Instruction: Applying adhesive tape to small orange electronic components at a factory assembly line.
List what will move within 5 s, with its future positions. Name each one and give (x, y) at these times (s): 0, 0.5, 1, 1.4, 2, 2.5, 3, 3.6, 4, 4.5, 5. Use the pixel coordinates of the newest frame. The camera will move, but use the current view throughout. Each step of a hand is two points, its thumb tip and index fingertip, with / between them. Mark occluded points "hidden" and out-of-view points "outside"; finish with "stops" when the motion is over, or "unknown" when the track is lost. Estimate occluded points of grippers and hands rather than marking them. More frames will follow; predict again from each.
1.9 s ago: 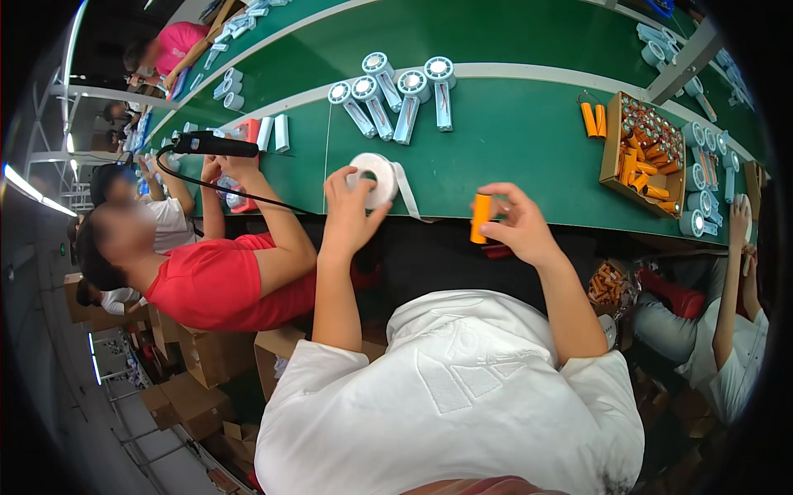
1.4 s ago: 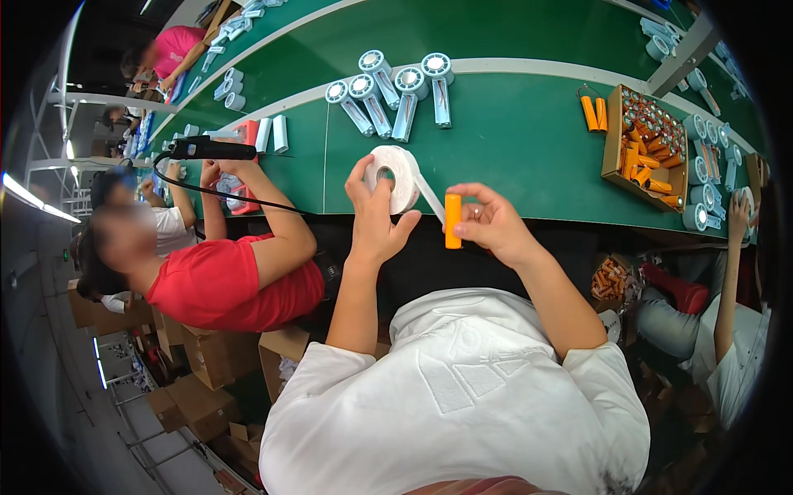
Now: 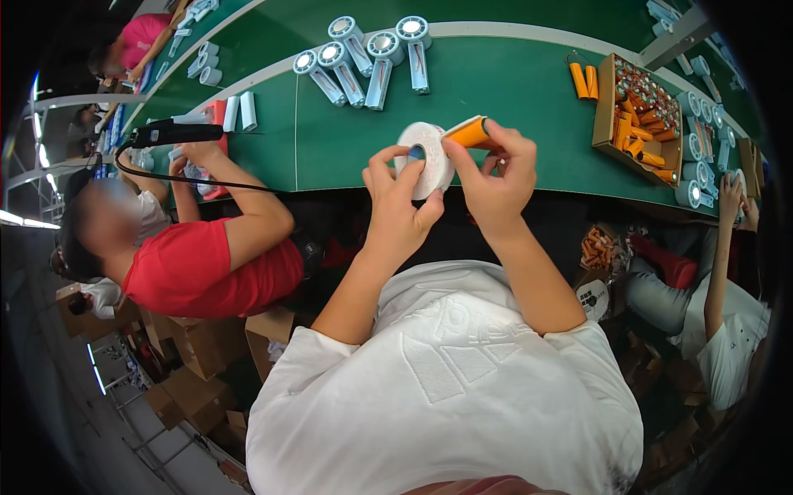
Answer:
white tape roll: (424, 160) (346, 149) stops
orange battery: (467, 134) (533, 105) (542, 151) (556, 158) (547, 144) (522, 133) (519, 134) (516, 135) (514, 136) (516, 138) (525, 128)
light blue fan housing: (415, 48) (415, 48) (420, 47) (447, 59) (508, 125) (506, 125) (502, 123) (503, 123) (503, 124) (505, 129) (511, 120)
left hand: (431, 191)/(425, 162) (366, 168)/(348, 154) (402, 63)/(409, 57) (423, 64)/(426, 63) (493, 133)/(496, 132) (497, 133)/(499, 131) (493, 131)/(497, 128) (492, 131)/(498, 128) (492, 128)/(498, 129) (498, 125)/(505, 123) (495, 129)/(510, 126)
right hand: (453, 140)/(480, 121) (538, 111)/(541, 91) (541, 154)/(534, 138) (547, 167)/(542, 150) (546, 156)/(567, 154) (536, 148)/(530, 133) (527, 135)/(515, 121) (525, 134)/(515, 124) (527, 135)/(516, 126) (533, 135)/(521, 122) (529, 138)/(526, 134)

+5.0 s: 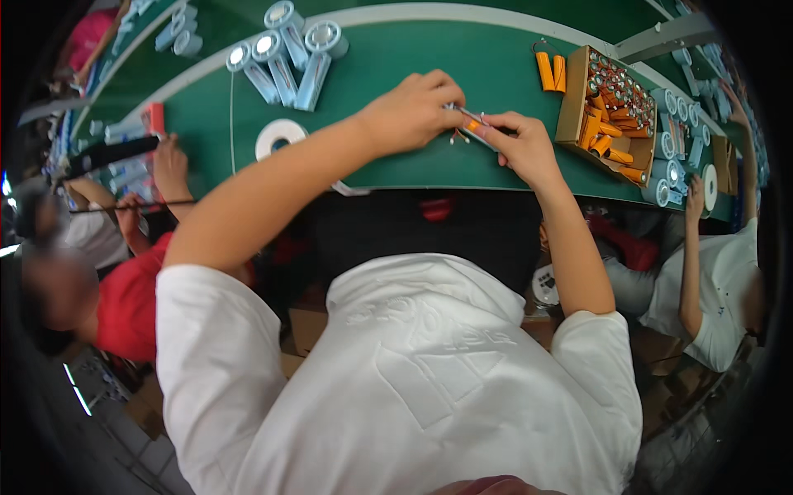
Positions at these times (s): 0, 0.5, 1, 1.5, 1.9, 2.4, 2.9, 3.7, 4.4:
white tape roll: (281, 141) (281, 141) (281, 141) (281, 141) (281, 141) (281, 141) (281, 141) (306, 162) (353, 152)
orange battery: (477, 126) (480, 24) outside stops
orange battery: (545, 71) (545, 71) (545, 71) (512, 67) (442, 126) (403, 176) (415, 193) (361, 177) (397, 164)
light blue fan housing: (462, 116) (456, 20) outside stops
white tape backing strip: (351, 189) (351, 189) (351, 189) (351, 189) (351, 189) (351, 189) (351, 189) (350, 157) hidden
left hand: (444, 124)/(460, 121) (413, 32)/(433, 23) (502, 47)/(481, 32) (496, 61)/(485, 69) (433, 123)/(435, 121) (410, 180)/(407, 162) (402, 194)/(402, 165) (334, 196)/(312, 173) (367, 186)/(349, 158)
right hand: (481, 133)/(479, 127) (471, 147)/(491, 115) (459, 153)/(471, 139) (468, 154)/(474, 153) (455, 128)/(451, 117) (448, 147)/(433, 124) (422, 213)/(424, 178) (375, 191)/(364, 142) (412, 180)/(407, 129)

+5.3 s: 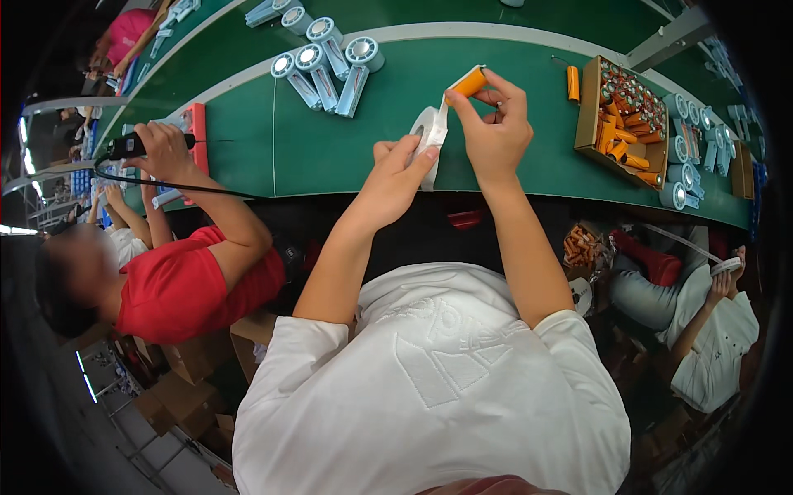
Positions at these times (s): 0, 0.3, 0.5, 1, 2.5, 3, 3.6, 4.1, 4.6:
white tape roll: (428, 139) (449, 172) (360, 152) (400, 136) (345, 151) stops
orange battery: (467, 84) (508, 74) (512, 73) (492, 86) (543, 116) (565, 113) (486, 111) hidden hidden
light blue fan housing: (358, 71) (358, 71) (358, 71) (358, 71) (366, 79) (422, 98) (473, 124) (465, 116) (472, 119)
white tape backing strip: (431, 171) (417, 185) (408, 194) hidden (390, 180) stops
left hand: (432, 160)/(428, 151) (435, 192)/(432, 177) (378, 173)/(362, 157) (418, 169)/(402, 147) (346, 86)/(363, 80) (407, 103)/(412, 96) (452, 128)/(454, 124) stops
right hand: (451, 99)/(483, 77) (490, 76)/(517, 71) (509, 80)/(513, 71) (464, 116)/(502, 94) (541, 126)/(536, 110) (552, 129)/(559, 113) (502, 137)/(510, 111) (490, 131)/(472, 112) (487, 137)/(467, 116)

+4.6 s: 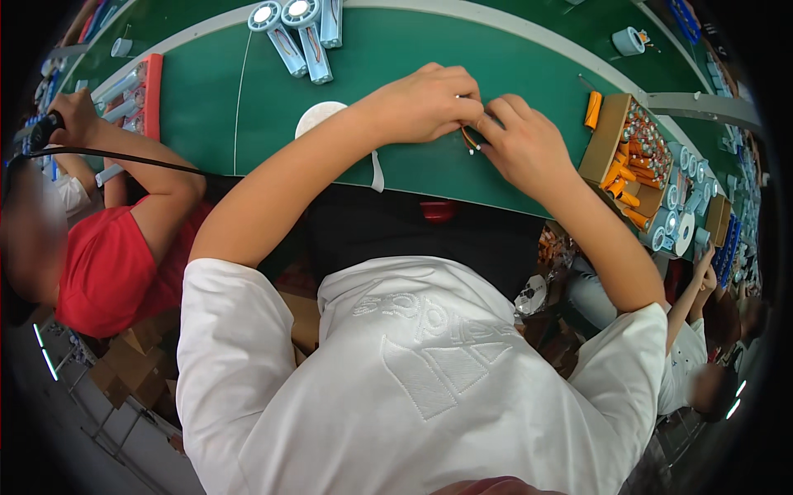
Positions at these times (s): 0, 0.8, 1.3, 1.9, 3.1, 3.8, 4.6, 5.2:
orange battery: hidden (493, 123) (527, 76) hidden (627, 34) stops
orange battery: (593, 109) (593, 109) (593, 109) (593, 109) (579, 95) (455, 170) (459, 217) (422, 231)
light blue fan housing: (477, 114) (464, 117) (512, 65) (635, 48) stops
left hand: (456, 119)/(464, 118) (461, 124)/(470, 121) (384, 139)/(377, 111) (312, 127)/(305, 124) (310, 137)/(306, 138) (465, 176)/(471, 147) (463, 231)/(466, 200) (425, 240)/(433, 210)
right hand: (491, 140)/(476, 114) (491, 128)/(491, 129) (532, 91)/(539, 80) outside (589, 99)/(590, 89) (470, 163)/(473, 149) (475, 184)/(465, 160) (434, 251)/(430, 221)

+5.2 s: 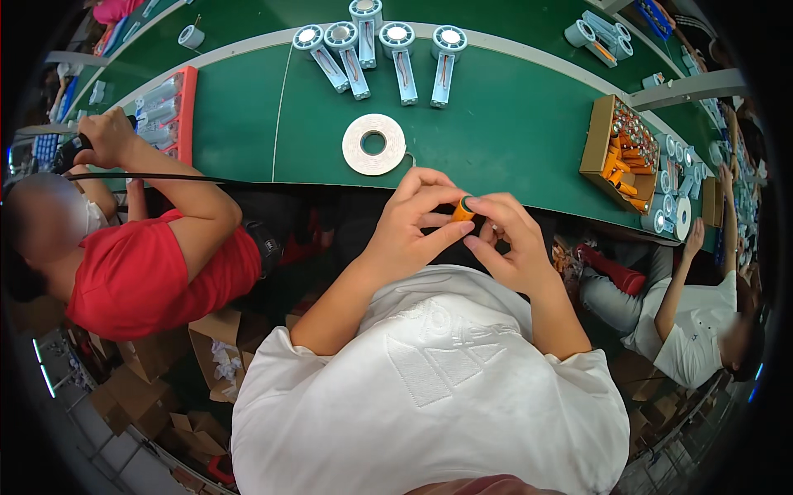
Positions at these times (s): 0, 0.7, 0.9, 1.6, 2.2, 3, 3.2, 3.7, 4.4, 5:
white tape roll: (373, 145) (379, 147) (381, 153) (372, 131) (357, 142) stops
orange battery: (463, 212) (464, 170) (434, 160) (434, 186) (516, 167) (535, 215) (525, 216) (561, 203) (524, 182) (507, 75)
white tape backing strip: (413, 161) (414, 177) (421, 175) (413, 197) (481, 182) (492, 215) (484, 219) hidden hidden hidden
left hand: (463, 228)/(468, 199) (355, 177)/(366, 153) (376, 188)/(381, 165) (396, 169)/(374, 142) (379, 170)/(352, 140) (492, 227)/(479, 215) (484, 204)/(476, 194) (454, 143)/(466, 130) (455, 174)/(453, 155) (413, 182)/(416, 179)
right hand: (471, 238)/(469, 204) (464, 179)/(469, 146) (438, 169)/(440, 132) (434, 196)/(436, 156) (519, 172)/(524, 142) (527, 219)/(530, 183) (516, 224)/(518, 189) (558, 207)/(567, 182) (524, 179)/(536, 159) (503, 81)/(514, 65)

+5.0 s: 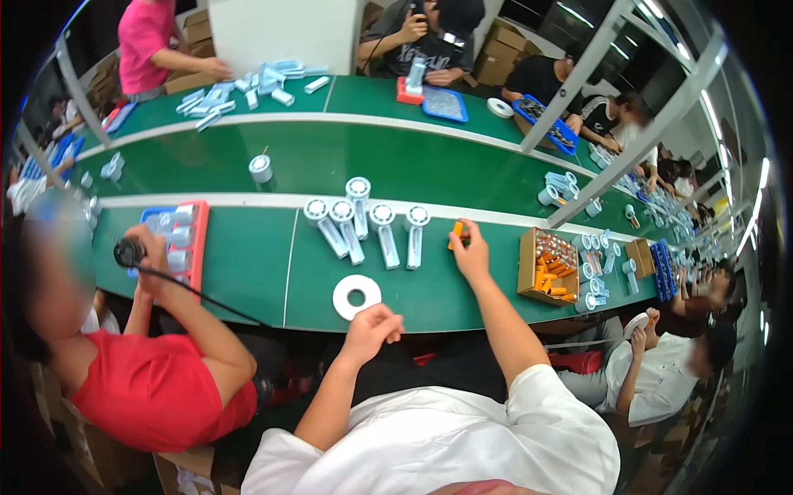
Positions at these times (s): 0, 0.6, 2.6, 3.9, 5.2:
white tape roll: (357, 297) (352, 286) hidden hidden (496, 316)
left hand: (399, 324)/(401, 322) (366, 305)/(353, 286) (457, 331)/(467, 325) (454, 328)/(463, 327) (454, 320)/(450, 312)
right hand: (452, 238)/(459, 224) (452, 260)/(464, 238) unknown

